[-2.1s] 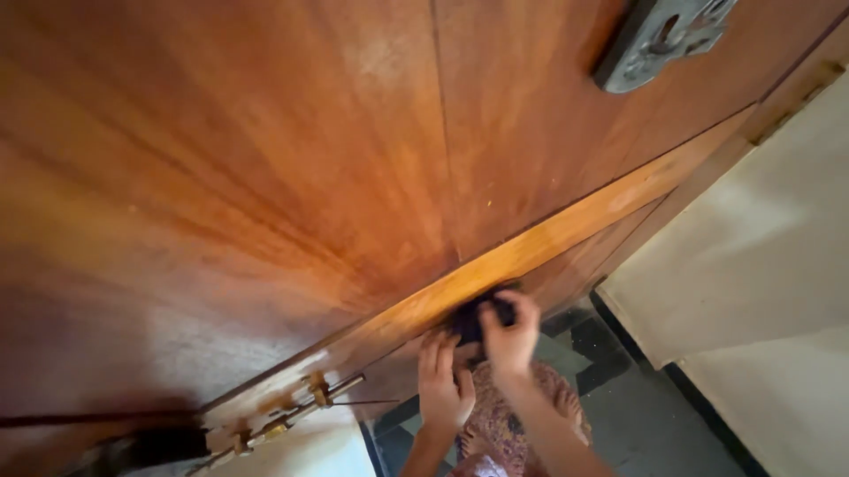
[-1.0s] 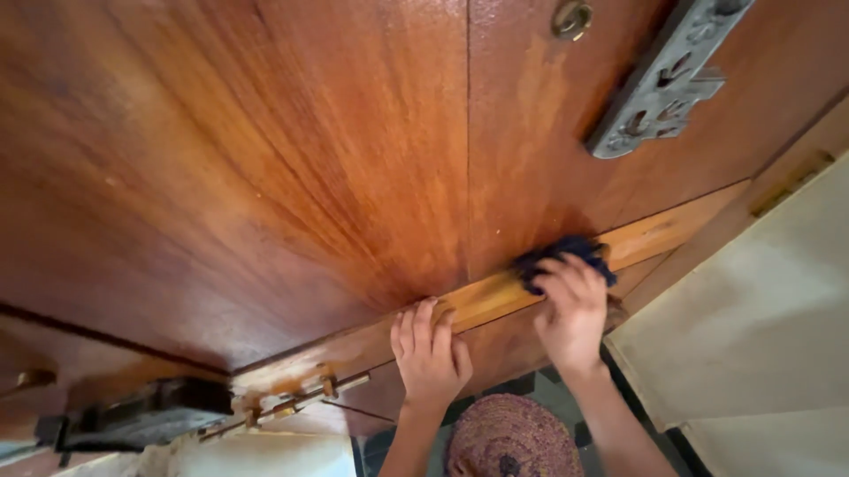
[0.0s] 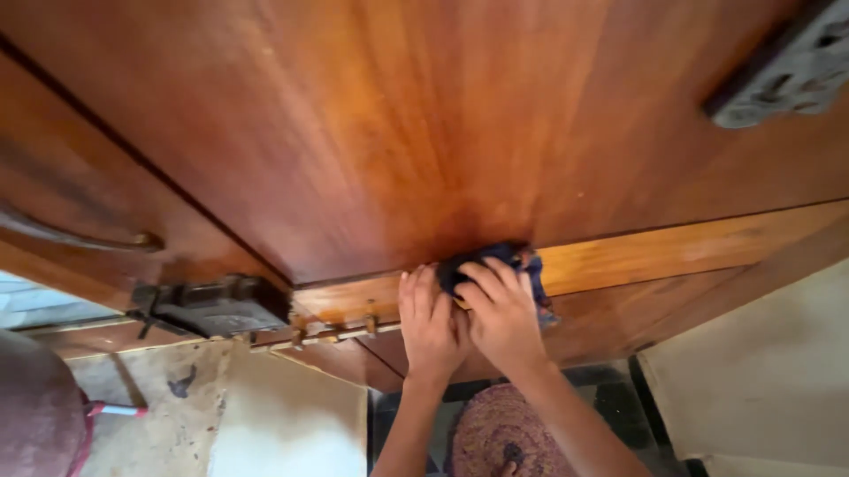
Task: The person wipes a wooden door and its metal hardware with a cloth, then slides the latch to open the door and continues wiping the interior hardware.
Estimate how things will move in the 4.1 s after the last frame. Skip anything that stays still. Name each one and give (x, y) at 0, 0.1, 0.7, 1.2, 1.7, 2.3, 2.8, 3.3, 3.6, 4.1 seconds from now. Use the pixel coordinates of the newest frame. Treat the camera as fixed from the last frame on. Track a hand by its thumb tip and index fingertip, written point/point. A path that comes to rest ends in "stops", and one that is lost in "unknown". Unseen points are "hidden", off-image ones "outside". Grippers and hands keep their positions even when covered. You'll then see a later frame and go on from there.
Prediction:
dark patterned cloth: (496, 272) (489, 266) (370, 277) (271, 277) (258, 288) (258, 299) (262, 281) (287, 321) (325, 325) (322, 322)
left hand: (455, 307)/(448, 294) (435, 309)/(431, 292) (288, 342)/(285, 322) (236, 334)/(198, 313) (209, 316)/(190, 292) (217, 311)/(196, 289) (222, 310)/(201, 289) (241, 305)/(223, 289) (302, 339)/(286, 313) (290, 347)/(281, 324)
right hand: (486, 302)/(470, 286) (483, 298)/(469, 284) (362, 307)/(345, 289) (230, 328)/(193, 292) (257, 325)/(222, 294) (247, 342)/(224, 312) (253, 336)/(228, 304) (277, 336)/(272, 316) (323, 346)/(316, 326) (321, 356)/(321, 342)

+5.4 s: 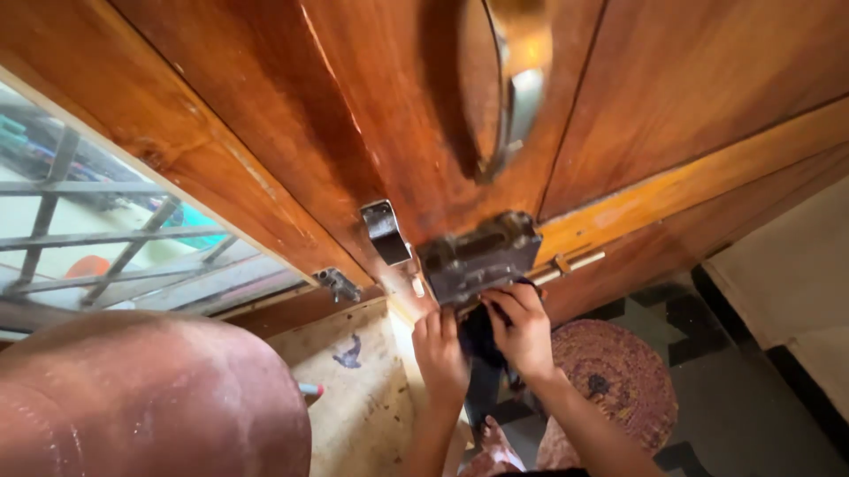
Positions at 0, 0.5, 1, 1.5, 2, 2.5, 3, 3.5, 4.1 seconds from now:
dark patterned cloth: (484, 347) (521, 308) (531, 334) (528, 346) (497, 434) outside outside outside outside
carved wooden door: (604, 159) (605, 156) (632, 194) (638, 213) (580, 267) (497, 402) (530, 406) (646, 423) outside
slim metal sliding latch: (531, 282) (529, 290) (525, 315) (531, 324) (547, 354) hidden hidden hidden hidden
left hand: (457, 331)/(449, 309) (476, 351)/(471, 323) (494, 355)/(488, 320) (498, 373)/(493, 331) (486, 437)/(487, 398) (415, 472)/(406, 447) outside/(432, 463) outside outside
right hand: (493, 310)/(491, 296) (527, 313)/(525, 290) (551, 325)/(538, 308) (548, 338)/(538, 320) (511, 434)/(507, 415) outside outside outside outside

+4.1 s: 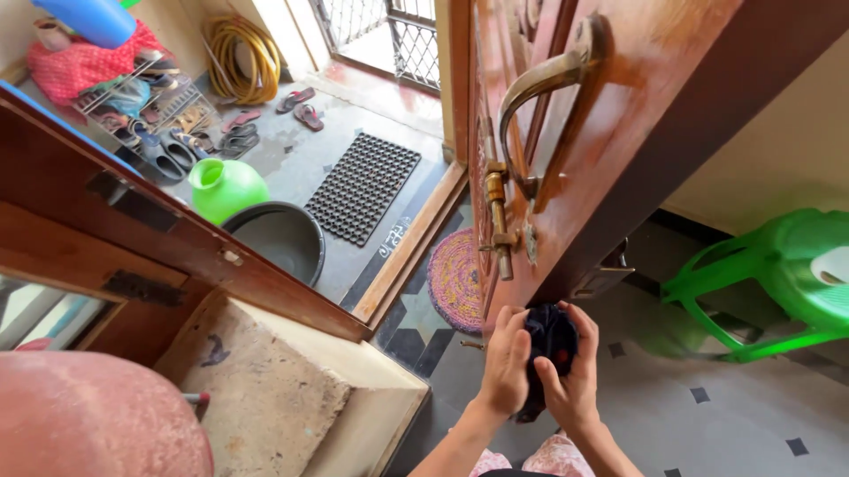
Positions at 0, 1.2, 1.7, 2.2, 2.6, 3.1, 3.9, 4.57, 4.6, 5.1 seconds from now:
dark patterned cloth: (547, 347) (701, 224) (711, 195) (726, 208) (719, 221) (726, 220) (718, 226) (751, 186) (745, 186) (651, 145)
carved wooden door: (577, 139) outside outside outside outside outside outside outside outside outside
left hand: (528, 332)/(537, 314) (666, 234)/(664, 204) (693, 198)/(690, 178) (724, 183)/(714, 175) (713, 189)/(703, 185) (713, 192)/(707, 188) (705, 167)/(711, 167) (673, 175)/(690, 154) (669, 175)/(685, 154) (644, 138)/(667, 150)
right hand: (535, 352)/(570, 312) (708, 233)/(727, 215) (702, 213)/(713, 194) (719, 214)/(745, 201) (721, 215)/(726, 212) (736, 208)/(751, 197) (743, 204)/(758, 195) (740, 183)/(763, 169) (736, 182)/(758, 168) (659, 149)/(682, 123)

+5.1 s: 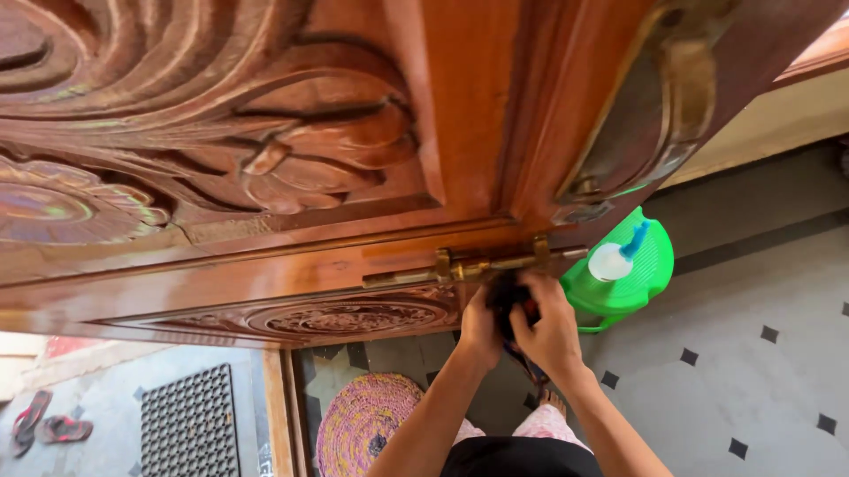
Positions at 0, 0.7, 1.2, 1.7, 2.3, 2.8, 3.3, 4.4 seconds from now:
dark patterned cloth: (512, 307) (522, 313) (523, 324) (506, 310) (481, 334) (473, 353) (484, 385) (448, 321)
large brass bolt with hasp: (474, 269) (474, 269) (474, 269) (474, 269) (467, 262) (459, 269) (450, 282) (390, 308)
left hand: (489, 284)/(511, 277) (503, 280)/(512, 277) (495, 278)/(507, 274) (472, 287)/(472, 271) (433, 292)/(463, 283) (421, 302)/(476, 286) (392, 322)/(458, 296) (360, 331)/(420, 292)
right hand: (520, 305)/(520, 276) (533, 306)/(528, 281) (529, 290)/(524, 267) (517, 300)/(508, 278) (495, 333)/(486, 307) (482, 351)/(465, 324) (490, 352)/(470, 334) (463, 315)/(438, 299)

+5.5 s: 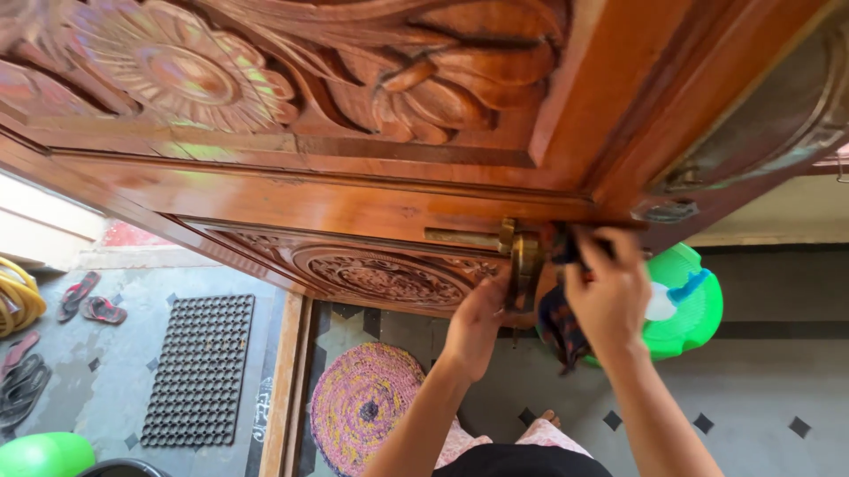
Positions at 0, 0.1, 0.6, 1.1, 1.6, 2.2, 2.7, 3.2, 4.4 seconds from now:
dark patterned cloth: (564, 305) (567, 281) (561, 318) (581, 359) (579, 300) (621, 292) (672, 319) (756, 272) (747, 171)
carved wooden door: (398, 159) (398, 159) (398, 159) (398, 159) (398, 159) (398, 159) (398, 159) (398, 159) (521, 115)
large brass bolt with hasp: (527, 249) (539, 254) (679, 308) stops
left hand: (486, 283)/(513, 271) (500, 284)/(519, 271) (483, 262)/(499, 262) (543, 287)/(557, 286) (542, 282)/(556, 285) (598, 317)/(620, 284) (630, 303)/(654, 269) (738, 322)/(778, 278) (795, 223)/(737, 178)
right hand: (573, 268)/(575, 238) (570, 273)/(572, 236) (581, 307)/(584, 272) (601, 318)/(609, 284) (580, 317)/(583, 280) (656, 299)/(653, 275) (732, 291)/(740, 256) (745, 271)/(757, 245) (723, 181)/(718, 159)

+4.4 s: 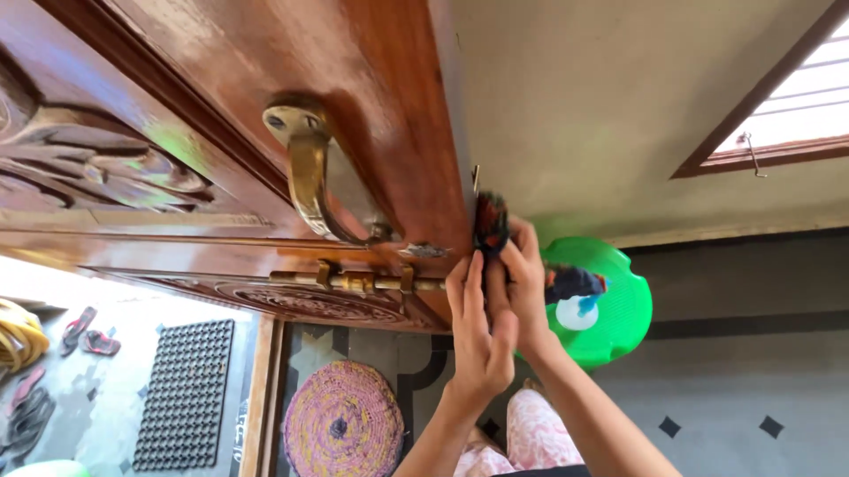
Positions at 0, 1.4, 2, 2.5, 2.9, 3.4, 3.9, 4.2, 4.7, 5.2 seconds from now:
dark patterned cloth: (511, 252) (379, 273) (412, 291) (414, 301) (434, 310) (434, 310) (441, 313) (461, 322) (456, 372) (469, 377)
carved wooden door: (279, 172) (196, 278) (192, 302) (153, 300) (215, 281) (215, 289) (222, 272) (247, 257) (237, 247) (266, 207)
left hand: (506, 317)/(480, 261) (456, 321)/(400, 298) (452, 328)/(395, 310) (444, 340)/(394, 325) (416, 344)/(400, 333) (413, 342)/(400, 332) (417, 346)/(405, 337) (428, 360)/(418, 350) (440, 403)/(439, 398) (421, 385)/(435, 376)
right hand: (491, 257)/(484, 236) (398, 278)/(380, 269) (389, 283)/(376, 278) (422, 305)/(416, 298) (436, 312)/(435, 305) (439, 305)/(437, 298) (440, 314)/(437, 304) (459, 330)/(463, 319) (456, 369)/(457, 361) (474, 375)/(477, 370)

